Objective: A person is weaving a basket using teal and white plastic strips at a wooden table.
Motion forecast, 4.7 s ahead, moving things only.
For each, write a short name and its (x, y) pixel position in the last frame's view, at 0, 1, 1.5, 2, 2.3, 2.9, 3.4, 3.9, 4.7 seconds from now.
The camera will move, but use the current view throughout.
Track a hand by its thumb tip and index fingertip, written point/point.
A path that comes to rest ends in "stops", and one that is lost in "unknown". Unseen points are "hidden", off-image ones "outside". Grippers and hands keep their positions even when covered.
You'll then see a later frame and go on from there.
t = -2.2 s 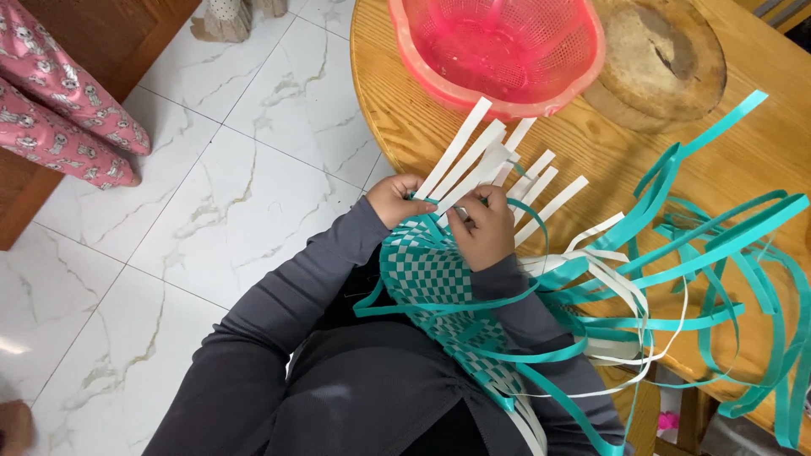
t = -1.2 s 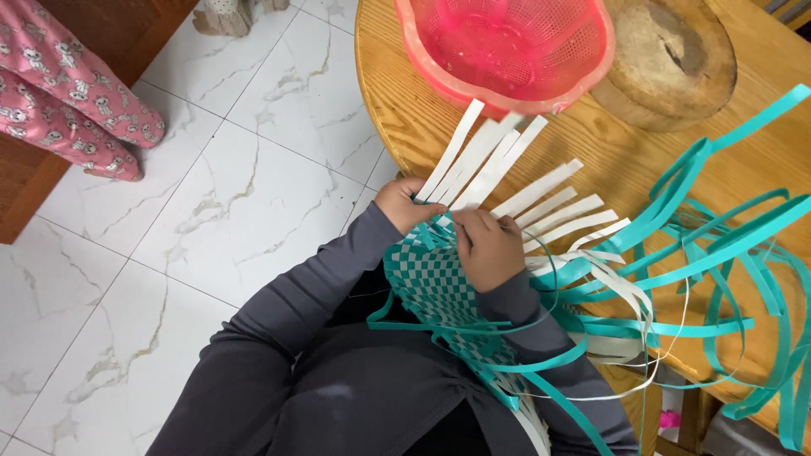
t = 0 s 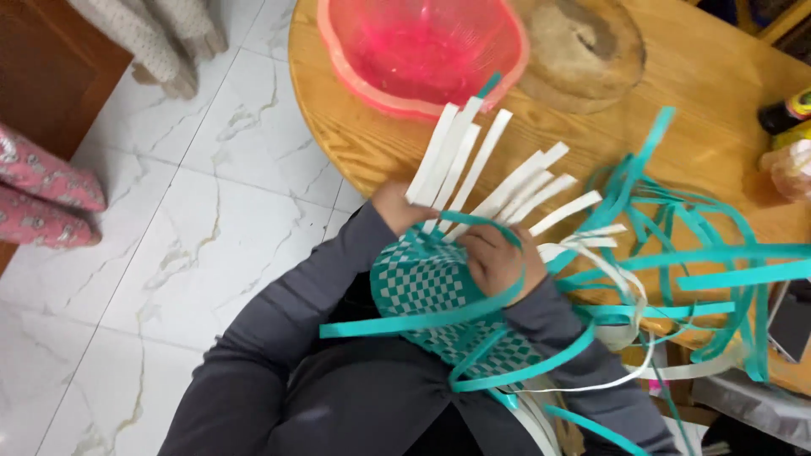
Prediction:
left hand: (447, 214)/(434, 196) (444, 211)/(432, 198) (448, 212)/(429, 213) (445, 223)/(431, 213) (443, 220)/(430, 211) (405, 210)/(418, 204) (397, 227)/(396, 219) (404, 234)/(387, 199) (456, 245)/(459, 234)
right hand: (469, 254)/(464, 243) (447, 218)/(458, 226) (451, 235)/(468, 228) (463, 223)/(469, 216) (457, 254)/(467, 254) (466, 257)/(471, 260) (466, 258)/(473, 261) (464, 257)/(467, 260) (465, 256)/(469, 251)

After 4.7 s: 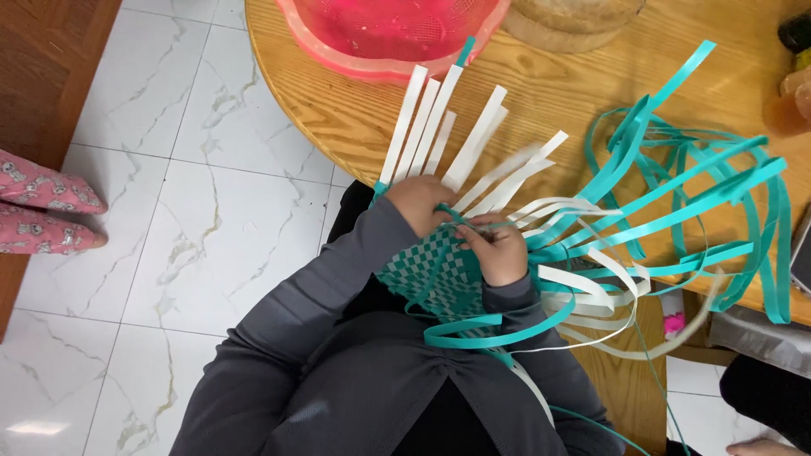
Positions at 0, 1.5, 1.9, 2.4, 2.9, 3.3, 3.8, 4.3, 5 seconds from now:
left hand: (453, 214)/(455, 202) (453, 209)/(453, 208) (447, 206)/(455, 207) (454, 218)/(451, 213) (459, 218)/(455, 211) (456, 220)/(452, 213) (454, 213)/(448, 208) (452, 213)/(448, 208) (466, 229)/(458, 224)
right hand: (463, 226)/(466, 220) (449, 238)/(446, 227) (455, 282)/(448, 271) (507, 240)/(501, 222) (478, 221)/(474, 216) (479, 235)/(475, 230) (451, 278)/(441, 252) (521, 260)/(509, 247) (494, 249)/(494, 240)

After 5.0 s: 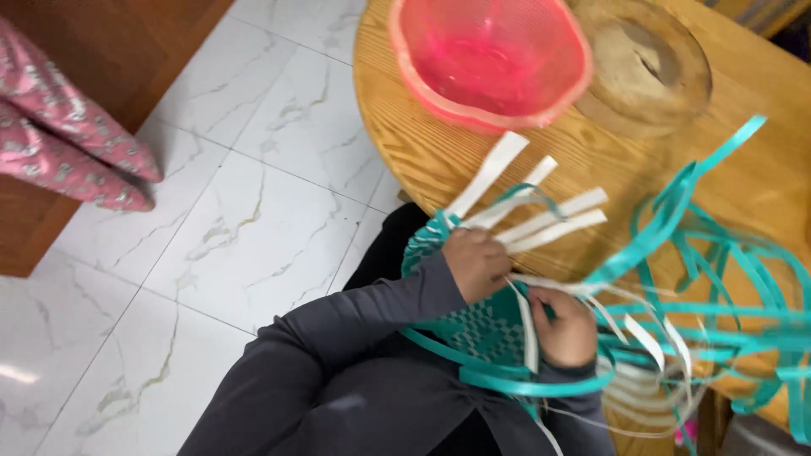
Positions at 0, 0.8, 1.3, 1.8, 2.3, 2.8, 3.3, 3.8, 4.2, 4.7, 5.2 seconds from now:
teal and white woven basket: (488, 319) (468, 297) (466, 295) (464, 295) (464, 296) (464, 295) (464, 294) (464, 295) (465, 296) (473, 300) (487, 332)
left hand: (508, 273)/(502, 267) (491, 242)/(471, 235) (492, 249)/(476, 236) (490, 245)/(472, 241) (490, 244)/(478, 230) (489, 246)/(478, 229) (490, 245)/(476, 231) (487, 245)/(474, 237) (487, 244)/(472, 239) (486, 253)/(475, 241) (480, 292)/(499, 291)
right hand: (530, 299)/(532, 289) (497, 275)/(507, 269) (497, 269)/(507, 269) (495, 266)/(503, 267) (495, 270)/(505, 273) (495, 270)/(507, 275) (495, 272)/(507, 276) (497, 271)/(507, 273) (495, 271)/(506, 275) (532, 344)/(534, 325) (560, 362)/(567, 346)

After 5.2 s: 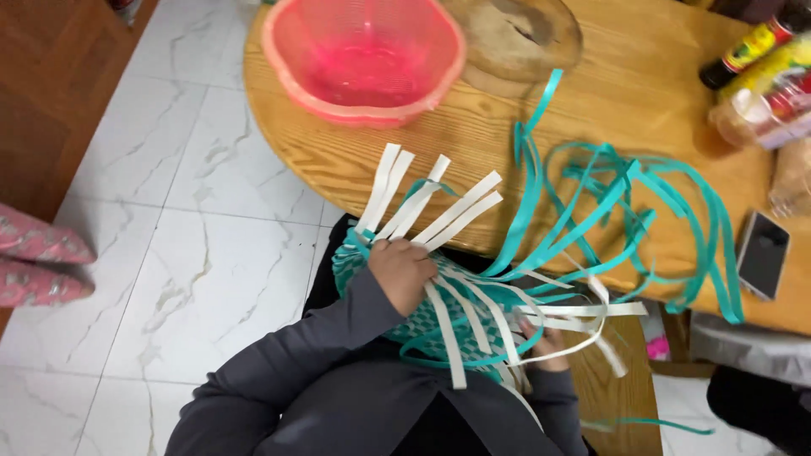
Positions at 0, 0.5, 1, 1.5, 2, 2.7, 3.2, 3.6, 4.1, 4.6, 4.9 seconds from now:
teal and white woven basket: (444, 314) (468, 289) (455, 290) (447, 295) (452, 297) (454, 294) (451, 295) stops
left hand: (423, 279)/(438, 272) (439, 203)/(422, 194) (427, 225)/(420, 221) (437, 231)/(418, 215) (438, 228)/(422, 214) (446, 243)/(445, 235) (451, 245)/(440, 242) (451, 241)/(439, 238) (454, 240)/(438, 234) (455, 238)/(440, 230) (456, 237)/(445, 227)
right hand: (519, 320)/(522, 304) (579, 267)/(593, 268) (550, 276)/(556, 273) (514, 311)/(492, 300) (467, 251)/(470, 245) (467, 249)/(470, 245) (464, 234)/(478, 241) (466, 231)/(481, 235) (475, 266)/(462, 262) (445, 322)/(431, 307) (470, 271)/(468, 230)

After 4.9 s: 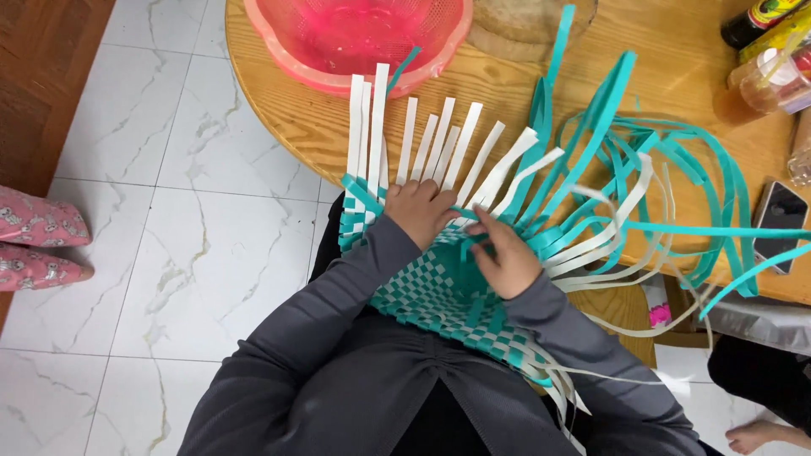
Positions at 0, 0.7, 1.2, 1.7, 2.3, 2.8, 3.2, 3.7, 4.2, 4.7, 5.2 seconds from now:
teal and white woven basket: (454, 279) (452, 280) (449, 282) (448, 284) (445, 283) (426, 269) (419, 270) (416, 270) (416, 275) (430, 278) (448, 284)
left hand: (460, 214)/(448, 203) (461, 210)/(453, 208) (457, 203)/(442, 207) (457, 210)/(450, 209) (448, 229)/(445, 212) (336, 178)/(328, 166) (353, 202)/(347, 191) (352, 214)/(348, 209) (350, 219)/(346, 218) (444, 254)/(436, 234) (485, 220)/(497, 199)
right hand: (475, 249)/(473, 205) (470, 262)/(465, 235) (477, 230)/(482, 199) (460, 257)/(451, 250) (466, 244)/(468, 232) (458, 231)/(466, 234) (454, 234)/(464, 235) (449, 241)/(455, 240) (450, 237)/(458, 247) (457, 232)/(469, 245) (474, 226)/(480, 225)

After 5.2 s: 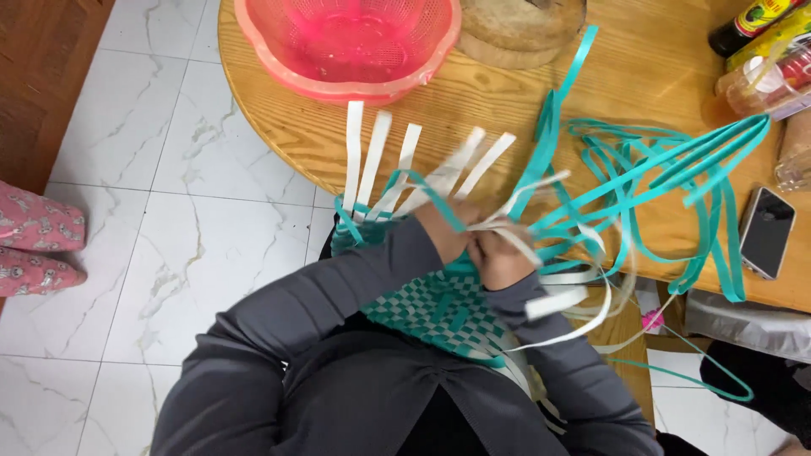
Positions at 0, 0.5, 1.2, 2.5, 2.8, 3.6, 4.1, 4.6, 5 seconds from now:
teal and white woven basket: (437, 289) (455, 269) (446, 279) (448, 283) (448, 283) stops
left hand: (474, 225)/(486, 204) (468, 175)/(460, 162) (444, 197)/(433, 155) (446, 227)/(448, 212) (445, 223)/(446, 215) (451, 206)/(444, 204) (449, 212)/(443, 207) (448, 216)/(444, 213) (449, 224)/(450, 214)
right hand: (463, 231)/(469, 230) (472, 199)/(477, 192) (462, 231)/(462, 213) (572, 220)/(551, 226) (485, 216)/(485, 192) (479, 241)/(466, 228) (497, 245)/(500, 195) (515, 271)/(490, 253) (485, 224)/(474, 217)

